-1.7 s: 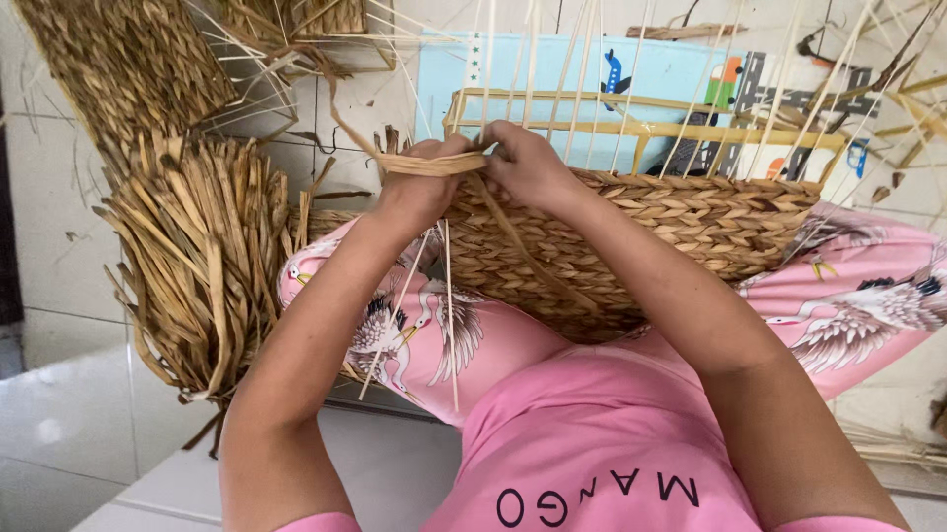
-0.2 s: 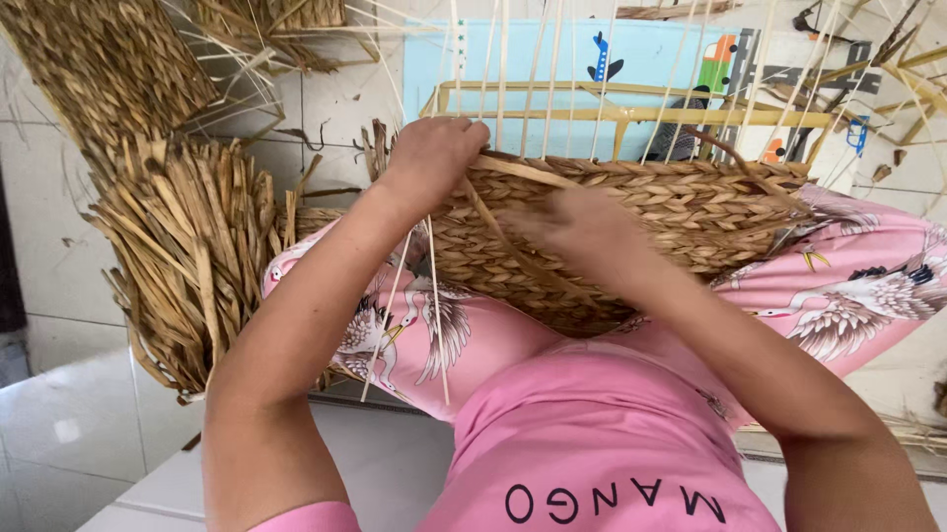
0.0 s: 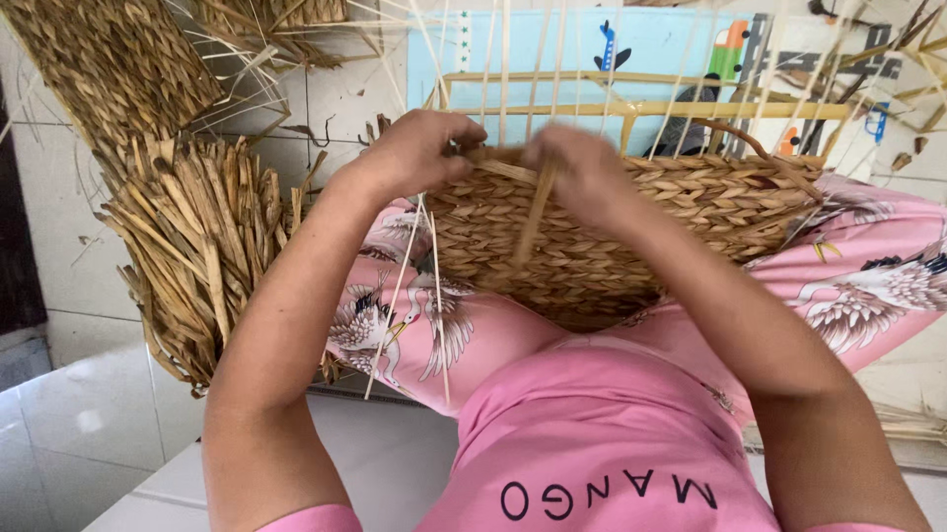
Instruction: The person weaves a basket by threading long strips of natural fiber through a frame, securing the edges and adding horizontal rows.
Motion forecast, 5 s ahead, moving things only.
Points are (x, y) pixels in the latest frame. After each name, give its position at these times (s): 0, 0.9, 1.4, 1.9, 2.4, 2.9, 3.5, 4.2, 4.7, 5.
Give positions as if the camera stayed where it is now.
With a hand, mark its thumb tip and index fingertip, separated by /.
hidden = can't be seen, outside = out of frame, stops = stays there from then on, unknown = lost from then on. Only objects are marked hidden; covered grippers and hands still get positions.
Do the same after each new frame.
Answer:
dried fiber strip: (511, 171) (530, 189) (550, 200) (571, 176) (597, 147) (597, 149) (608, 172) (606, 122) (524, 150) (557, 133)
dried fiber strip: (536, 214) (584, 105) (669, 68) (652, 144) (576, 178) (508, 209) (511, 209) (515, 205) (519, 199) (537, 201)
left hand: (468, 160)/(479, 143) (480, 137)/(469, 123) (477, 133)/(473, 140) (487, 143)/(491, 137) (497, 133)/(499, 127) (496, 138)/(492, 134) (492, 144)/(495, 132) (493, 138)/(492, 134) (504, 128)/(497, 105) (509, 125)/(516, 114)
right hand: (527, 162)/(526, 172) (551, 165)/(558, 83) (556, 133)/(555, 108) (511, 178)/(511, 154) (520, 168)/(515, 152) (525, 131)/(510, 119) (508, 128)/(498, 115) (737, 129)/(809, 41) (541, 154)/(545, 146) (522, 186)/(529, 178)

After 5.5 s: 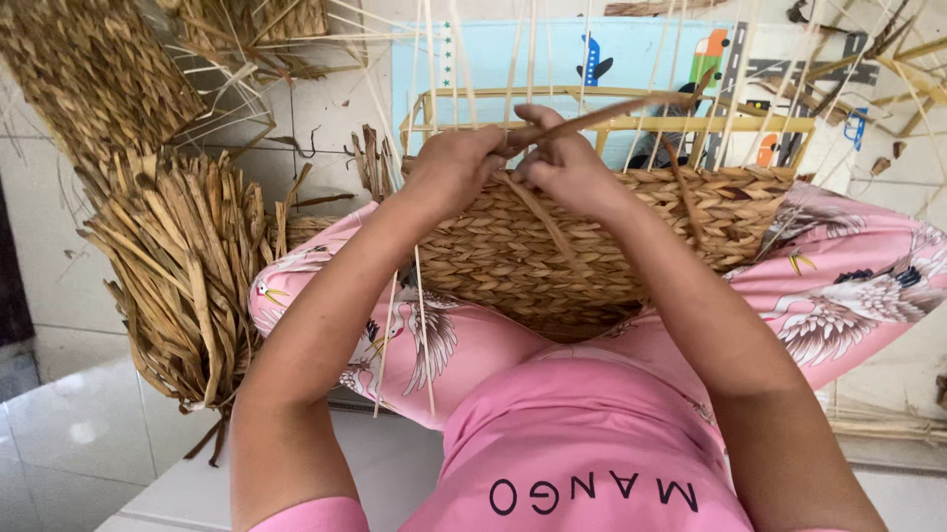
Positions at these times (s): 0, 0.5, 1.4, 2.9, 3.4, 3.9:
woven basket on a frame: (595, 226) (589, 222) (598, 196) (603, 165) (569, 179) (570, 233)
dried fiber strip: (592, 117) (566, 135) (550, 193) (550, 193) (550, 193) hidden
dried fiber strip: (547, 222) (539, 219) (529, 204) stops
long dried fiber strip: hidden hidden hidden hidden (211, 305) (544, 179)
left hand: (502, 158)/(503, 147) (498, 156)/(502, 150) (196, 209)/(194, 207) (282, 283)/(271, 276) (187, 282)/(195, 283) (508, 353)/(514, 335)
right hand: (524, 162)/(517, 117) (568, 151)/(612, 77) (805, 153)/(803, 163) (760, 167)/(784, 150) (684, 139)/(683, 130) (521, 214)/(519, 163)

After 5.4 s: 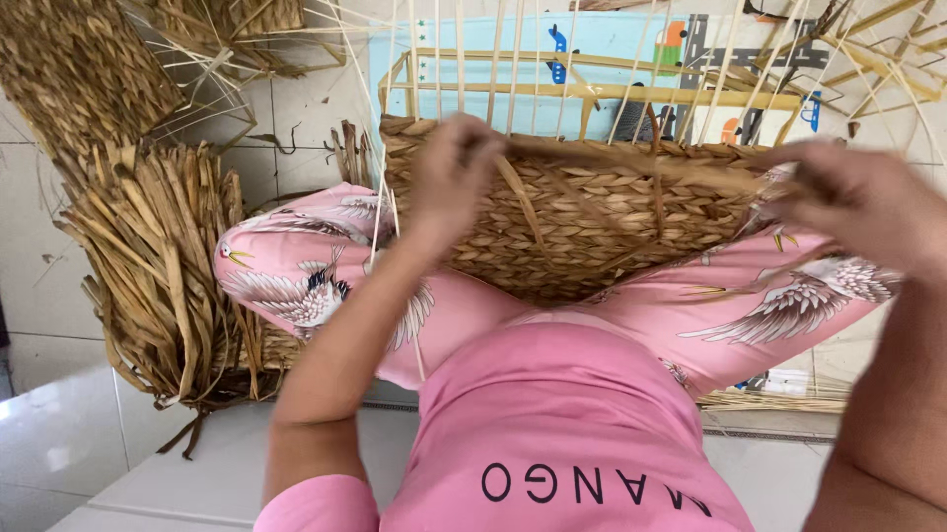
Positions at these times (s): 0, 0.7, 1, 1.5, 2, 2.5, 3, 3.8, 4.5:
dried fiber strip: (521, 195) (521, 195) (521, 195) (505, 206) (573, 216) (551, 208) (538, 193) (545, 199) hidden
long dried fiber strip: (636, 163) (677, 187) (678, 181) (654, 166) (666, 177) (681, 182) (661, 191) (634, 204) (668, 192)
left hand: (498, 149)/(492, 144) (490, 137)/(486, 125) (481, 145)/(478, 144) (470, 130)/(461, 113) (488, 151)/(504, 144) (489, 147)/(485, 137) (473, 139)/(471, 125) (483, 149)/(493, 140) (509, 148)/(515, 146)
right hand: (768, 230)/(757, 177) (540, 179)/(545, 170) (526, 163)/(538, 160) (490, 148)/(495, 135) (527, 154)/(534, 169) (507, 147)/(505, 123) (481, 159)/(498, 147) (860, 88)/(872, 48) (551, 189)/(556, 167)

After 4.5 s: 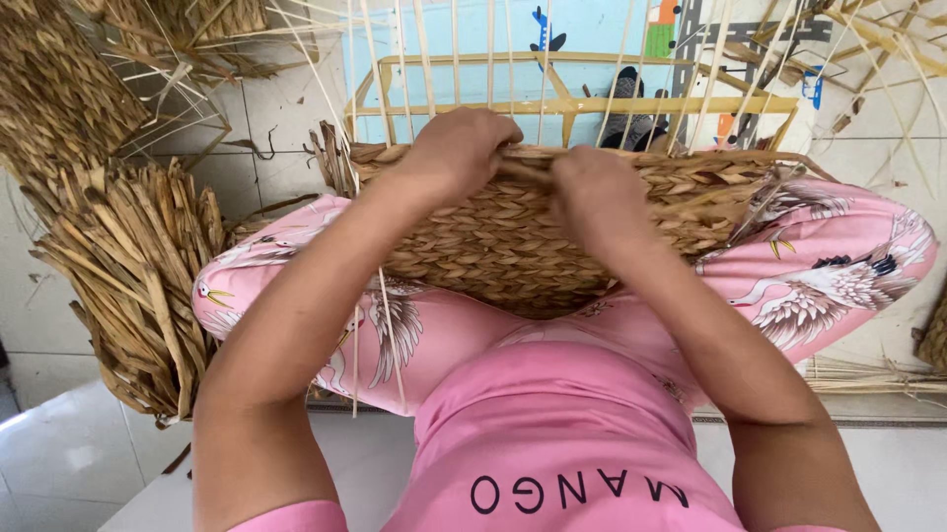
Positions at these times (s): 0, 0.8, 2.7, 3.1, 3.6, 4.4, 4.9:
woven basket on a frame: (562, 207) (559, 202) (543, 220) (552, 216) (542, 219) (540, 221) (535, 211)
long dried fiber strip: (666, 199) (657, 213) (582, 179) (625, 167) (667, 174) (635, 146) (648, 170)
left hand: (502, 154)/(508, 152) (498, 159)/(506, 148) (530, 152)/(525, 142) (526, 168)/(521, 162) (526, 150)/(526, 142) (535, 156)/(536, 153) (528, 170)/(526, 164)
right hand: (546, 196)/(551, 175) (509, 124)/(507, 114) (598, 134)/(602, 116) (548, 150)/(542, 147) (632, 181)/(587, 194) (736, 167)/(749, 124) (688, 151)/(701, 104)

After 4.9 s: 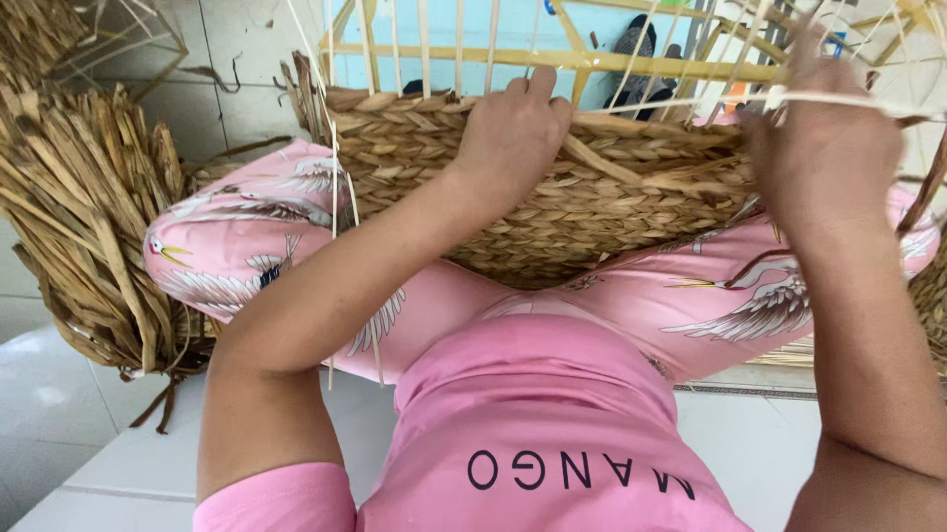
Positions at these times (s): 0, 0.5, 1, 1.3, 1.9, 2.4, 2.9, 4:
long dried fiber strip: (681, 130) (697, 138) (725, 128) (723, 86) (716, 78) (671, 16) (649, 2) (673, 40)
left hand: (542, 127)/(540, 120) (550, 89)/(542, 95) (556, 122)/(550, 98) (569, 121)/(556, 109) (554, 112)/(550, 94) (531, 113)/(531, 112) (531, 128)/(542, 118) (548, 116)/(544, 101)
right hand: (730, 110)/(755, 51) (882, 148)/(911, 134) (601, 125)/(613, 114) (781, 127)/(817, 100) (597, 175)/(595, 171) (554, 76)/(563, 67) (587, 102)/(579, 77) (575, 106)/(572, 90)

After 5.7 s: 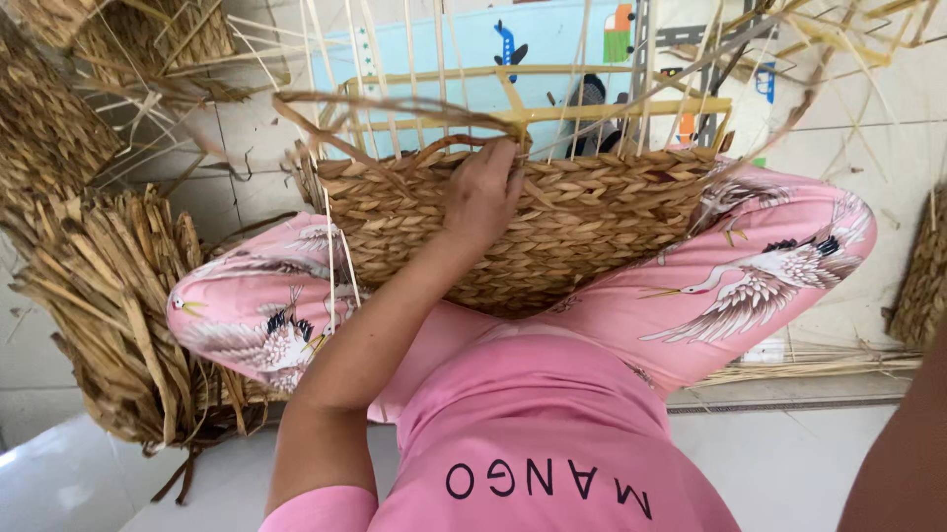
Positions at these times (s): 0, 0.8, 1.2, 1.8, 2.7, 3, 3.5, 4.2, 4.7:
long dried fiber strip: (407, 106) (388, 135) (355, 122) (366, 113) (497, 107) (538, 113) (642, 131) (703, 164) (708, 156)
left hand: (517, 172)/(512, 158) (509, 171)/(508, 155) (503, 165)/(502, 150) (501, 160)/(501, 145) (504, 164)/(501, 143) (486, 160)/(483, 138) (486, 159)/(485, 145) (505, 165)/(514, 157) (515, 168)/(521, 146)
right hand: (523, 71)/(529, 37) (531, 140)/(537, 136) (525, 160)/(538, 141) (536, 155)/(555, 146) (574, 162)/(589, 146) (579, 150)/(592, 153) (691, 128)/(694, 131) (804, 146)/(771, 141) (565, 192)/(576, 186)

